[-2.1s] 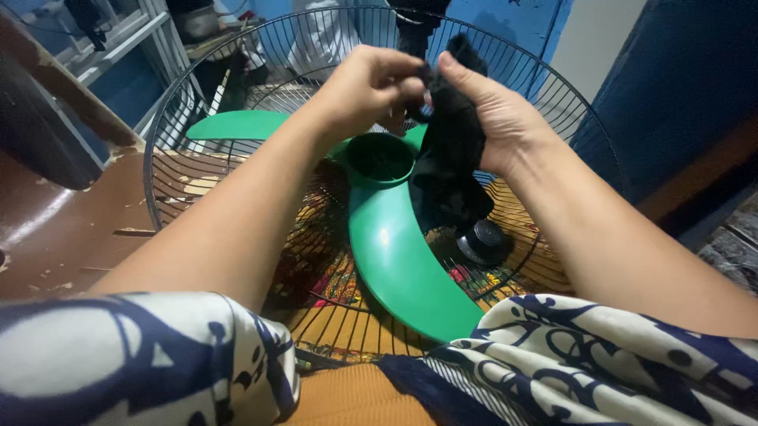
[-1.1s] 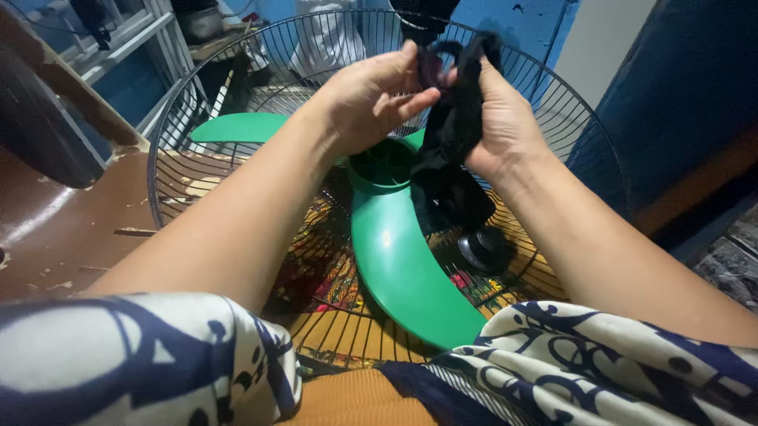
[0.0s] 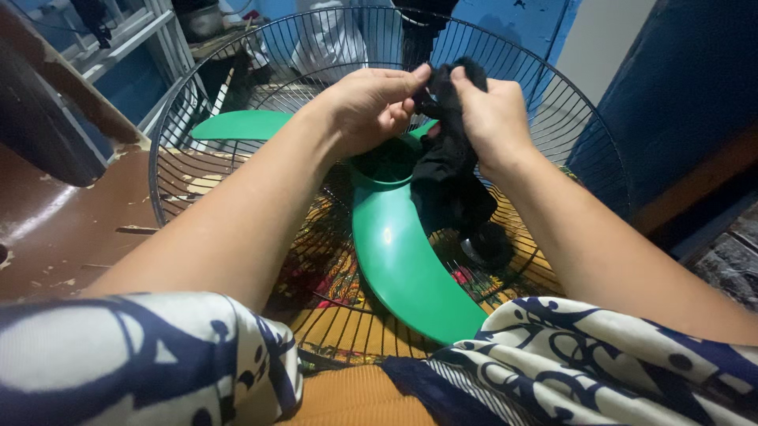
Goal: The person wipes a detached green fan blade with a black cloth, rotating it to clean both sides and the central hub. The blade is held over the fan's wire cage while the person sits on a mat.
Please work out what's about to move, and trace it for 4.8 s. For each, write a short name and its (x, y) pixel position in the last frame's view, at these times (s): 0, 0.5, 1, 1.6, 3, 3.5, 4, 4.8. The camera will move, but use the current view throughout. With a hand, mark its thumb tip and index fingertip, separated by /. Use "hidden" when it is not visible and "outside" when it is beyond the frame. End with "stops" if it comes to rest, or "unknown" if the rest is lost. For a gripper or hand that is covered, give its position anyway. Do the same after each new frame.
green three-blade fan propeller: (384, 166) (384, 166) (384, 166) (384, 166) (384, 166) (385, 189) (392, 172) (418, 94)
black cloth: (450, 154) (444, 151) (445, 150) (433, 169) (418, 53) (413, 153) (458, 161) (489, 59)
black plastic ring nut: (431, 92) (424, 85) hidden hidden hidden hidden (372, 96) (372, 96)
left hand: (425, 66)/(422, 88) (414, 60)/(413, 83) (422, 77)/(429, 67) (395, 63)/(417, 100) outside (397, 206)/(372, 150) (403, 205)/(385, 149) (445, 132)/(423, 53)
right hand: (459, 72)/(442, 90) (433, 90)/(458, 83) (449, 74)/(420, 86) (436, 110)/(425, 91) outside (404, 125)/(406, 124) (436, 144)/(443, 146) (498, 25)/(495, 33)

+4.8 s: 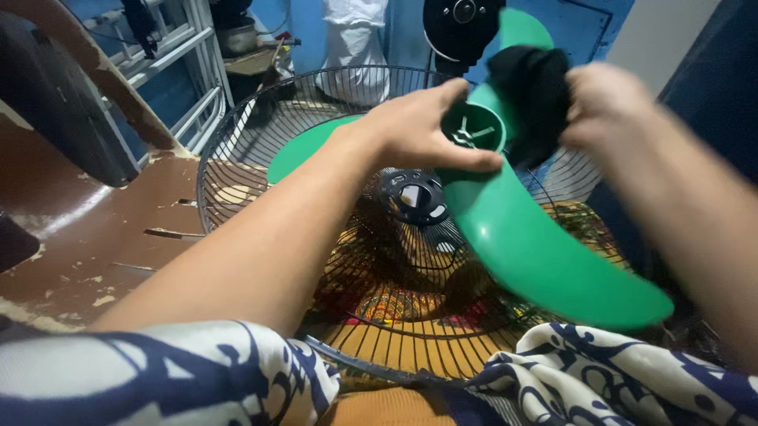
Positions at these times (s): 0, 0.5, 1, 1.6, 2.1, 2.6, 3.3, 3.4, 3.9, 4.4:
green three-blade fan propeller: (473, 134) (477, 147) (487, 128) (405, 74) (420, 81) (427, 69) (448, 60) (445, 65) (464, 117) (451, 121)
black cloth: (529, 101) (528, 93) (560, 33) (522, 66) (512, 89) (529, 71) (532, 65) (501, 77) (546, 110) (548, 121)
left hand: (490, 170)/(467, 92) (483, 183)/(459, 119) (500, 165)/(471, 81) (405, 43)/(411, 65) (408, 52)/(428, 72) (414, 47)/(443, 67) (437, 38)/(459, 60) (432, 45)/(456, 65) (458, 91)/(474, 115) (443, 88)/(456, 114)
right hand: (542, 70)/(537, 76) (543, 64)/(525, 74) (546, 50)/(533, 50) (498, 37)/(488, 21) (499, 32)/(491, 14) (541, 0)/outside (512, 8)/(503, 25) (494, 23)/(482, 40) (519, 74)/(562, 88) (522, 73)/(633, 65)

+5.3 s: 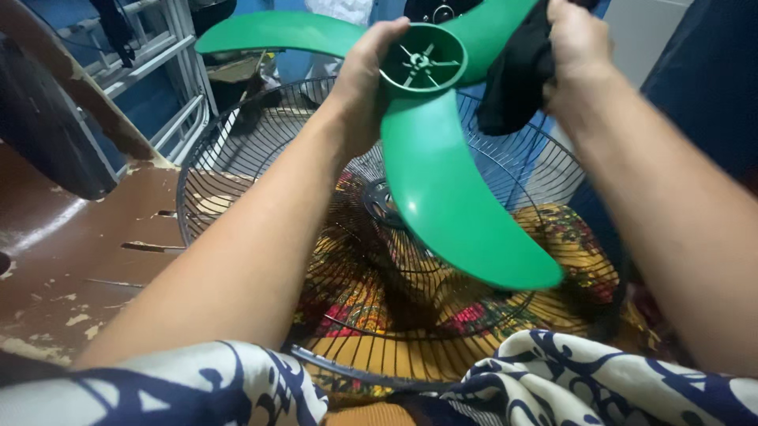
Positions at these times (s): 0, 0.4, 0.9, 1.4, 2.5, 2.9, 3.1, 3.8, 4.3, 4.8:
green three-blade fan propeller: (422, 63) (407, 32) (475, 51) (418, 110) (399, 85) (405, 82) (406, 96) (396, 85) (423, 77) (410, 83)
black cloth: (518, 73) (492, 119) (585, 75) (519, 113) (603, 79) (511, 68) (443, 131) (473, 142) (487, 112) (507, 99)
left hand: (400, 28)/(434, 54) outside/(385, 36) outside/(408, 36) (440, 53)/(430, 64) (411, 34)/(402, 49) (396, 35)/(388, 59) (403, 44)/(393, 60) (382, 46)/(399, 67) (413, 28)/(435, 49) (401, 42)/(422, 73)
right hand: outside/(536, 8) (447, 62)/(440, 90) (534, 53)/(544, 34) (473, 110)/(472, 92) (576, 59)/(570, 50) (550, 26)/(540, 50) (451, 83)/(431, 90) (522, 90)/(481, 97) (509, 46)/(471, 66) (520, 57)/(505, 70)

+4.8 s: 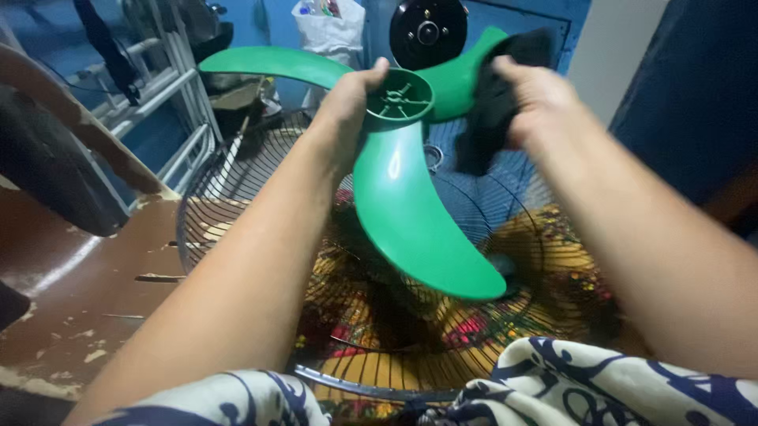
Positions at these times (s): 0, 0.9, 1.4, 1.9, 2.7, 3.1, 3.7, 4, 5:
green three-blade fan propeller: (397, 99) (416, 130) (410, 120) (421, 119) (350, 62) (371, 97) (408, 127) (388, 112) (386, 143)
black cloth: (495, 104) (487, 97) (492, 174) (468, 176) (424, 121) (442, 162) (494, 71) (424, 47) (429, 138)
left hand: (385, 61)/(408, 89) (424, 85)/(426, 109) (393, 70)/(415, 101) (403, 61)/(420, 84) (306, 31)/(347, 36) (334, 56)/(362, 71) (409, 77)/(417, 104) (378, 62)/(402, 88) (374, 93)/(380, 110)
right hand: (503, 63)/(491, 76) (468, 89)/(475, 111) (486, 105)/(472, 70) (463, 38)/(472, 99) (404, 78)/(398, 94) (403, 162)/(402, 153) (477, 92)/(478, 65) (426, 82)/(429, 62) (429, 147)/(434, 121)

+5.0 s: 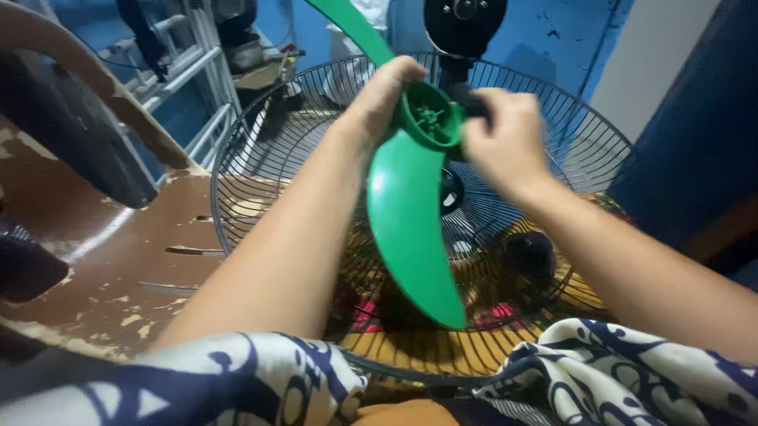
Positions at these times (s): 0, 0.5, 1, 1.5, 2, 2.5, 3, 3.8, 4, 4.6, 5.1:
green three-blade fan propeller: (429, 118) (432, 89) (447, 123) (454, 140) (452, 149) (456, 150) (466, 149) (430, 165) (430, 165) (421, 134) (441, 63)
black cloth: (476, 112) (529, 74) (510, 145) (534, 184) (545, 191) (562, 195) (565, 198) (484, 225) (530, 207) (500, 208) (501, 108)
left hand: (420, 65)/(425, 84) (410, 38)/(419, 54) (441, 72)/(446, 92) (454, 87)/(454, 107) (457, 101)/(453, 125) (459, 107)/(455, 133) (471, 111)/(466, 140) (432, 133)/(439, 149) (428, 134)/(434, 152) (407, 107)/(419, 118) (427, 27)/(442, 39)
right hand: (476, 122)/(482, 95) (524, 83)/(534, 46) (500, 137)/(497, 117) (507, 153)/(503, 133) (521, 171)/(510, 160) (536, 179)/(518, 165) (547, 177)/(535, 167) (482, 194)/(483, 188) (516, 189)/(527, 189) (484, 181)/(486, 186) (500, 80)/(493, 77)

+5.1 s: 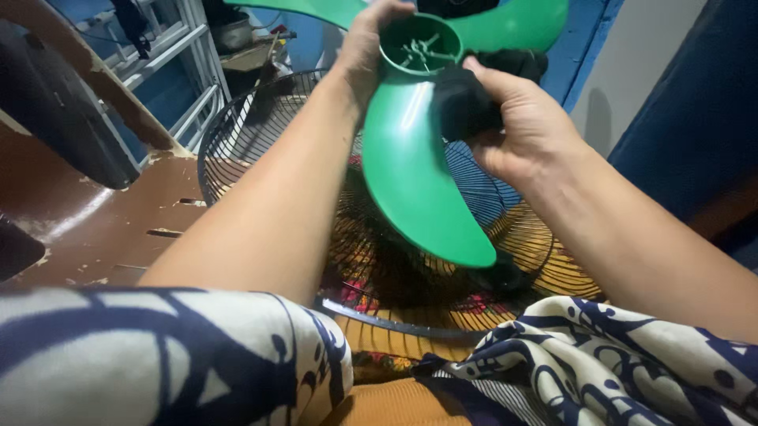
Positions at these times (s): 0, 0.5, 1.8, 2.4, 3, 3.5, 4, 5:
green three-blade fan propeller: (419, 50) (405, 38) (380, 58) (388, 22) (403, 83) (420, 86) (419, 71) (422, 86)
black cloth: (476, 97) (457, 90) (505, 29) (450, 43) (447, 82) (505, 68) (536, 68) (507, 80)
left hand: (405, 13)/(420, 25) outside/(406, 16) outside/(385, 16) (373, 3)/(399, 26) (420, 45)/(428, 72) (409, 53)/(428, 80) (407, 35)/(426, 61) (419, 39)/(432, 68)
right hand: (475, 69)/(469, 66) (489, 63)/(465, 61) (505, 26)/outside (460, 55)/(440, 52) (441, 89)/(459, 72) (497, 65)/(520, 29) (535, 54)/(530, 25) (492, 87)/(489, 60)

